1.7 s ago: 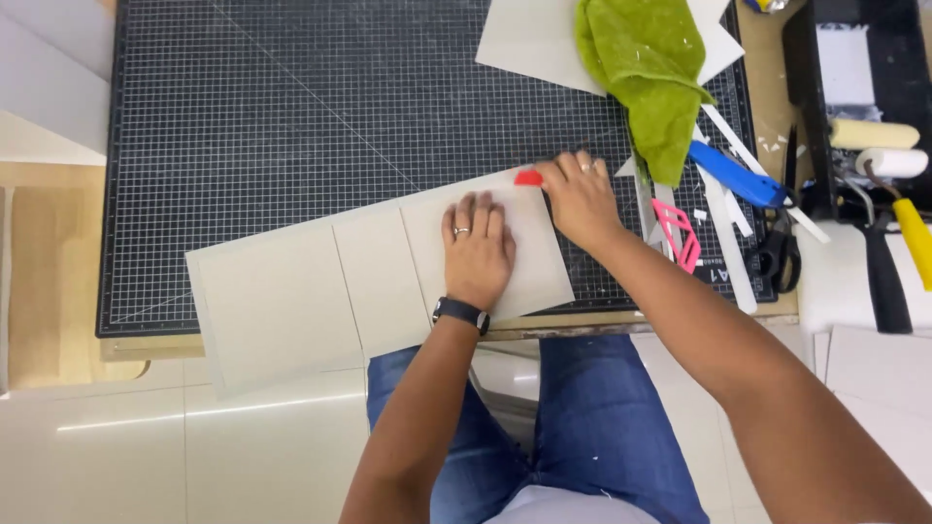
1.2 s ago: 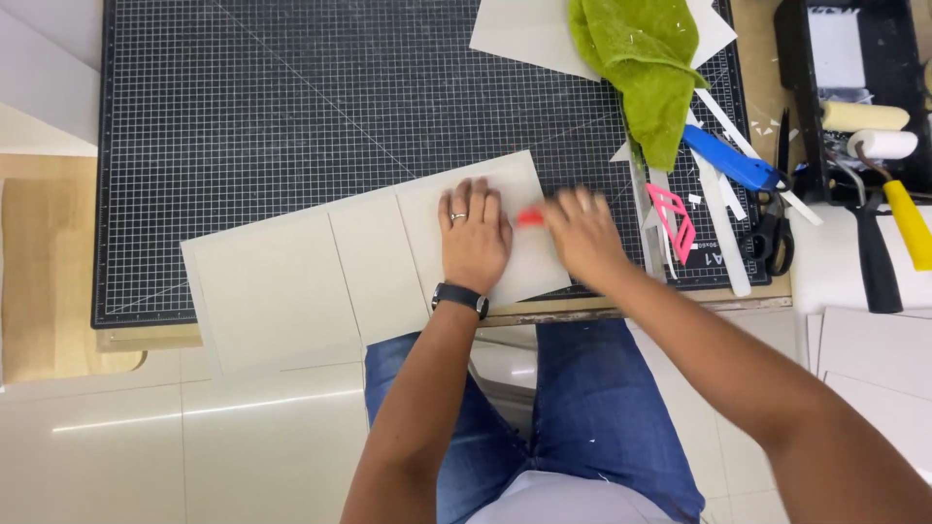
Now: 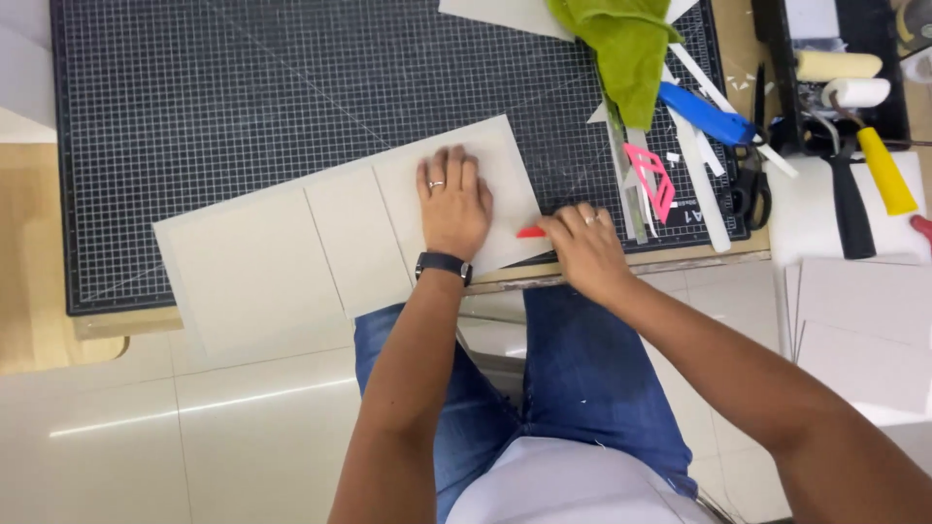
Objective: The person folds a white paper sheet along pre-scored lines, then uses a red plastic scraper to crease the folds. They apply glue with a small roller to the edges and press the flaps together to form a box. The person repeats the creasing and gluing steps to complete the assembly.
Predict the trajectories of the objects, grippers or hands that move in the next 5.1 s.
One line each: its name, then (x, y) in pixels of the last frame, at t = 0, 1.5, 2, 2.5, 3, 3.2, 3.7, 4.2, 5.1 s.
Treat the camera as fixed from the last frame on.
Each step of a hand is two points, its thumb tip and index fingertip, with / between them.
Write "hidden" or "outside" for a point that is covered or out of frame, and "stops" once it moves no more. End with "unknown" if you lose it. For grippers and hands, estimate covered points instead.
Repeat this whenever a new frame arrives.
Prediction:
red plastic scraper: (536, 231) (509, 157) (506, 189) (503, 174) (501, 173) (519, 228) (539, 228) (495, 93) (504, 125)
left hand: (482, 183)/(473, 163) (478, 182)/(469, 160) (462, 181)/(462, 150) (459, 180)/(455, 141) (460, 181)/(458, 140) (462, 183)/(462, 140) (466, 181)/(465, 140) (471, 188)/(473, 154) (508, 295)/(496, 228)
right hand: (550, 235)/(540, 226) (520, 163)/(518, 157) (525, 192)/(513, 187) (518, 177)/(511, 173) (514, 175)/(509, 173) (536, 232)/(525, 225) (557, 233)/(543, 224) (503, 99)/(497, 80) (518, 132)/(505, 115)

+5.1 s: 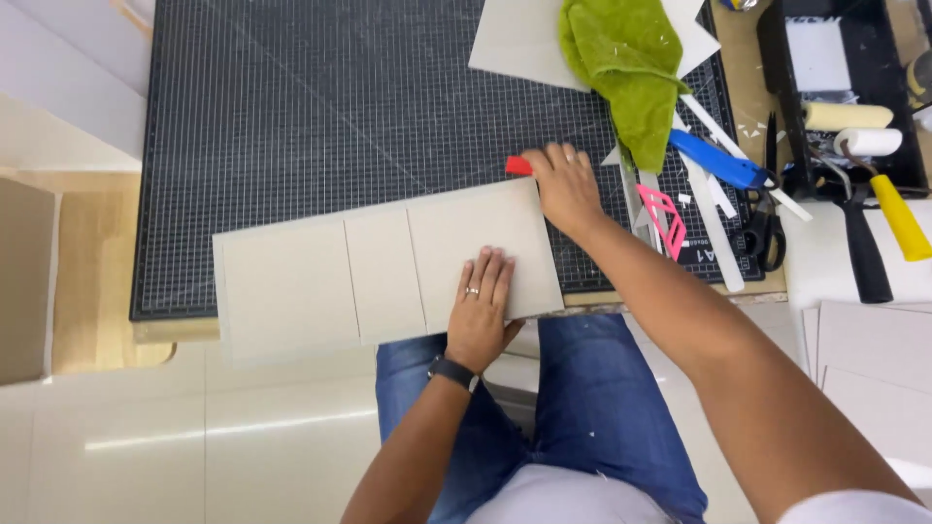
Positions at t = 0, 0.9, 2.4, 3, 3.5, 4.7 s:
three-panel folding paperboard cover: (386, 275) (384, 255) (385, 285) (455, 314) (458, 318) (483, 328)
red plastic scraper: (523, 166) (522, 179) (620, 179) (583, 210) (591, 204) (614, 178)
left hand: (521, 323)/(511, 259) (533, 329)/(501, 223) (491, 328)/(513, 289) (398, 340)/(392, 345) (402, 335)/(400, 339) (424, 351)/(432, 332)
right hand: (536, 172)/(524, 157) (535, 181)/(525, 171) (619, 190)/(624, 173) (648, 212)/(621, 217) (597, 256)/(612, 233) (657, 193)/(652, 180)

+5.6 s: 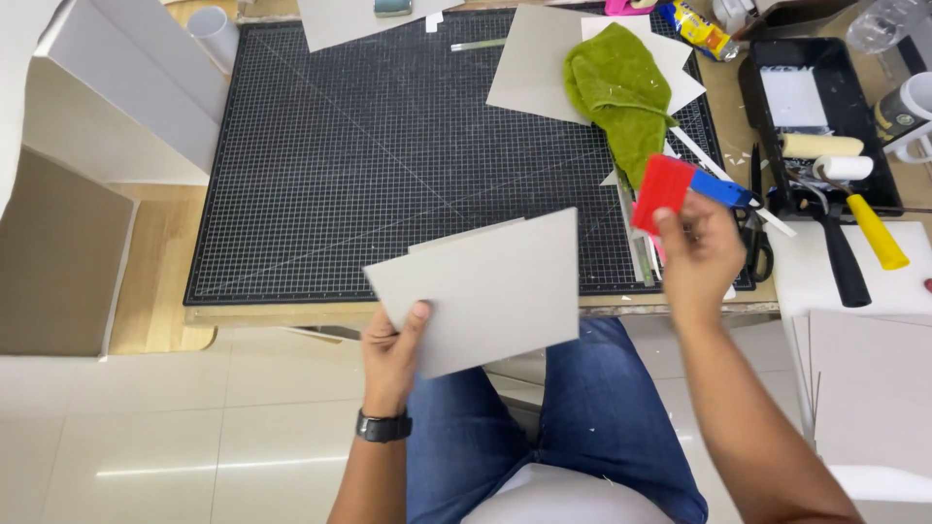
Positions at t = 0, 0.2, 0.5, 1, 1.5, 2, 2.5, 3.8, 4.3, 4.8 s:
three-panel folding paperboard cover: (478, 288) (361, 231) (336, 195) (402, 250) (397, 238) (403, 248) stops
red plastic scraper: (661, 195) (712, 193) (686, 211) stops
plain grey paper sheet: (549, 64) (549, 64) (549, 64) (521, 65) (437, 97) (296, 253) (314, 250) (303, 250) (309, 246) (309, 246)
left hand: (421, 301)/(420, 301) (305, 286)/(297, 277) (381, 249)/(370, 229) (533, 279)/(529, 248) (384, 163)/(380, 167) (354, 310)/(315, 325) (295, 303)/(247, 301) (257, 309)/(251, 295) stops
right hand: (661, 212)/(678, 200) (715, 201)/(728, 179) (610, 173)/(601, 157) (528, 141)/(528, 121) (488, 170)/(486, 167) (396, 296)/(377, 269) (404, 301)/(392, 276) (399, 296)/(383, 273) stops

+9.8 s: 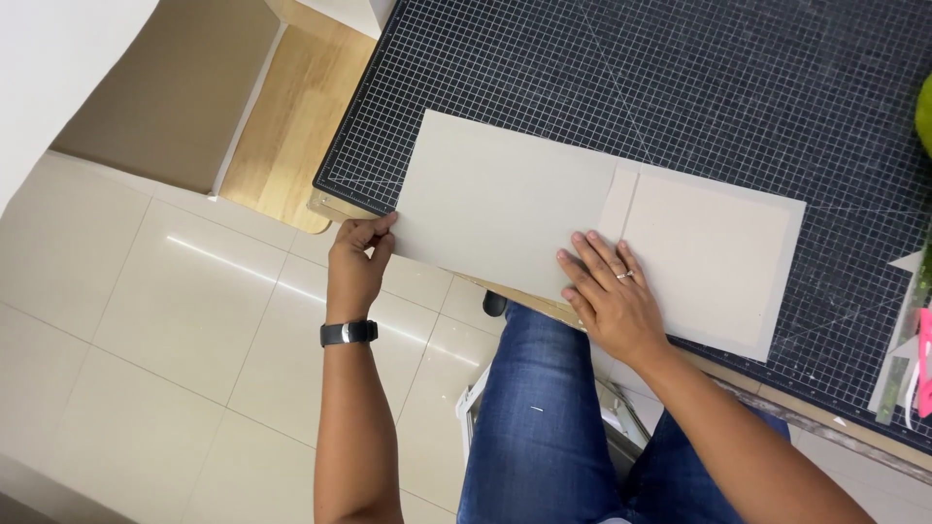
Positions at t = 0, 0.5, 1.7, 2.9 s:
three-panel folding paperboard cover: (597, 233) (598, 235) (673, 18) (612, 121)
plain grey paper sheet: (504, 205) (503, 207) outside (521, 130)
left hand: (389, 240)/(391, 216) (384, 241)/(388, 219) (497, 43)/(493, 42) (469, 177)/(457, 179)
right hand: (563, 291)/(556, 255) (563, 292)/(557, 255) (795, 341)/(798, 307) (683, 313)/(717, 272)

